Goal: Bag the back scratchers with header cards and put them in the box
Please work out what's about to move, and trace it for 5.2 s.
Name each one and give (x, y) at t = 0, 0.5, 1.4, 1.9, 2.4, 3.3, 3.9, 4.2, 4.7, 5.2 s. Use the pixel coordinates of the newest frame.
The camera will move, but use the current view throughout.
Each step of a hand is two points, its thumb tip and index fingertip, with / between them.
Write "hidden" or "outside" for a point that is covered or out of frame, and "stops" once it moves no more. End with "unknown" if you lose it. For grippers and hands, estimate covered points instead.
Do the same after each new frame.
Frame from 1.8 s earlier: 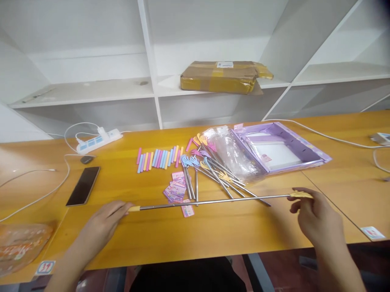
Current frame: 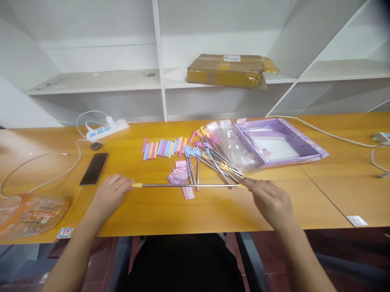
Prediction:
yellow telescopic back scratcher: (190, 186) (208, 188) (210, 191) (195, 188) (186, 193) (197, 196) (210, 193) (213, 187) (187, 165) (169, 160)
left hand: (128, 186)/(131, 185) (121, 189)/(122, 189) (125, 197)/(130, 192) (169, 193)/(171, 192) (171, 195)/(171, 194) (116, 190)/(115, 199) (131, 199)/(130, 196) (135, 194)/(139, 190) (168, 173)/(173, 168) (162, 170)/(166, 165)
right hand: (258, 189)/(243, 185) (298, 192)/(288, 182) (301, 190)/(295, 186) (228, 186)/(224, 183) (204, 192)/(200, 192) (300, 192)/(287, 185) (306, 190)/(297, 184) (310, 186)/(301, 187) (217, 158)/(212, 161) (236, 149)/(242, 146)

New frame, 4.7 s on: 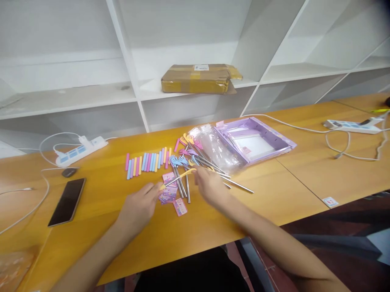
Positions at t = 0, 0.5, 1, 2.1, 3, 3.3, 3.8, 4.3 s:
yellow telescopic back scratcher: (174, 180) (155, 177) (154, 175) (172, 181) (165, 194) (167, 197) (152, 186) (145, 182)
clear plastic sleeve bag: hidden hidden (224, 139) (167, 191) (123, 180) (135, 179) (127, 177) (114, 179)
left hand: (154, 194)/(159, 186) (149, 190)/(152, 183) (147, 190)/(154, 185) (171, 207)/(171, 208) (130, 178)/(132, 180) (142, 184)/(145, 184) (136, 180)/(140, 180) (136, 178)/(140, 179)
right hand: (203, 168)/(199, 171) (220, 153)/(225, 149) (224, 149)/(228, 142) (165, 187)/(165, 187) (168, 196)/(174, 205) (168, 196)/(172, 206) (165, 197)/(169, 204) (170, 188)/(168, 186)

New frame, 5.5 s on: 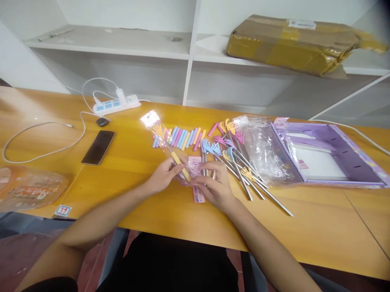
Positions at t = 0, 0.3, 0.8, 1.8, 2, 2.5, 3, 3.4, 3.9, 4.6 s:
yellow telescopic back scratcher: (172, 152) (179, 152) (179, 158) (187, 211) (179, 215) (178, 220) (179, 228) (179, 223) stops
clear plastic sleeve bag: (169, 148) (176, 146) (173, 148) (187, 218) (180, 221) (179, 225) (180, 230) (180, 226) stops
left hand: (185, 165)/(184, 165) (192, 176)/(192, 173) (195, 185)/(192, 178) (185, 168)/(184, 164) (185, 167)/(183, 164) (186, 165)/(184, 169) (192, 190)/(192, 178) (187, 169)/(189, 173) (187, 167)/(188, 168) (189, 176)/(190, 169)
right hand: (195, 180)/(192, 182) (189, 182)/(190, 177) (192, 177)/(194, 174) (182, 200)/(182, 201) (178, 207)/(179, 206) (193, 178)/(196, 170) (206, 163)/(204, 168) (205, 170)/(200, 173) (200, 170)/(203, 168) (200, 173)/(194, 169)

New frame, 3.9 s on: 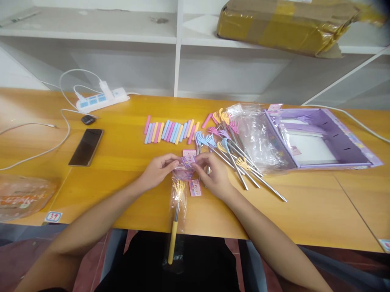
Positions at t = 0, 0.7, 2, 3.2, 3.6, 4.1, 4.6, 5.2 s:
yellow telescopic back scratcher: (175, 219) (177, 219) (178, 219) (179, 220) (181, 206) hidden (294, 120) (308, 124)
clear plastic sleeve bag: (176, 222) (177, 222) (179, 221) (180, 221) (181, 208) hidden (293, 116) (308, 121)
pink and purple header card: (186, 163) (185, 166) (188, 170) (187, 169) (184, 159) outside (275, 103) (276, 107)
left hand: (180, 163)/(181, 163) (183, 172)/(184, 164) (183, 171)/(186, 168) (185, 174)/(184, 165) (183, 169)/(183, 163) (175, 159)/(181, 162) (175, 159)/(181, 165) (164, 147)/(166, 151)
right hand: (194, 164)/(196, 163) (194, 168)/(187, 164) (197, 162)/(188, 163) (185, 174)/(186, 167) (182, 186)/(184, 180) (335, 123)/(328, 120) (282, 136)/(284, 134) (285, 141)/(286, 143)

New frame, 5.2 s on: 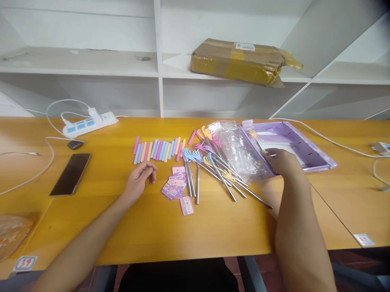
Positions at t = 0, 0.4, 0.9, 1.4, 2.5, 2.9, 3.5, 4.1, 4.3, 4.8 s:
pink handle grip: (136, 145) (136, 145) (134, 144) (135, 146) (124, 149) (153, 165) (173, 183) (170, 186) (172, 189) (166, 183)
pink telescopic back scratcher: hidden hidden (227, 157) (228, 157) (247, 141) (264, 137) (210, 172) (205, 177) (200, 182) (188, 174)
left hand: (153, 167)/(156, 171) (141, 161)/(144, 159) (137, 156)/(137, 148) (133, 153)/(134, 150) (126, 154)/(127, 159) (151, 168)/(153, 170) (168, 188)/(175, 179) (169, 189)/(173, 182) (172, 192)/(175, 185) (170, 185)/(173, 181)
right hand: (262, 152)/(263, 154) (265, 150)/(267, 151) (216, 161)/(223, 167) (226, 156)/(228, 158) (246, 141)/(244, 144) (263, 135)/(260, 142) (214, 162)/(205, 171) (207, 169)/(199, 178) (196, 178)/(189, 188) (209, 165)/(205, 166)

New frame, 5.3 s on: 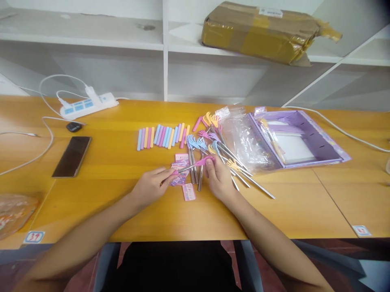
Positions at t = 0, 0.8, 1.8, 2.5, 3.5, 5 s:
pink handle grip: (172, 174) (172, 171) (73, 214) (103, 210) (150, 195) (155, 200)
pink telescopic back scratcher: (190, 167) (189, 166) (199, 207) (195, 209) (192, 190) (187, 200)
left hand: (175, 177)/(178, 172) (176, 173)/(174, 174) (86, 204)/(99, 199) (104, 211)/(108, 206) (148, 199)/(153, 193) (152, 200)/(150, 201)
right hand: (207, 160)/(203, 166) (206, 166)/(204, 167) (305, 204)/(289, 200) (287, 214)/(276, 204) (250, 190)/(241, 184) (228, 206)/(219, 201)

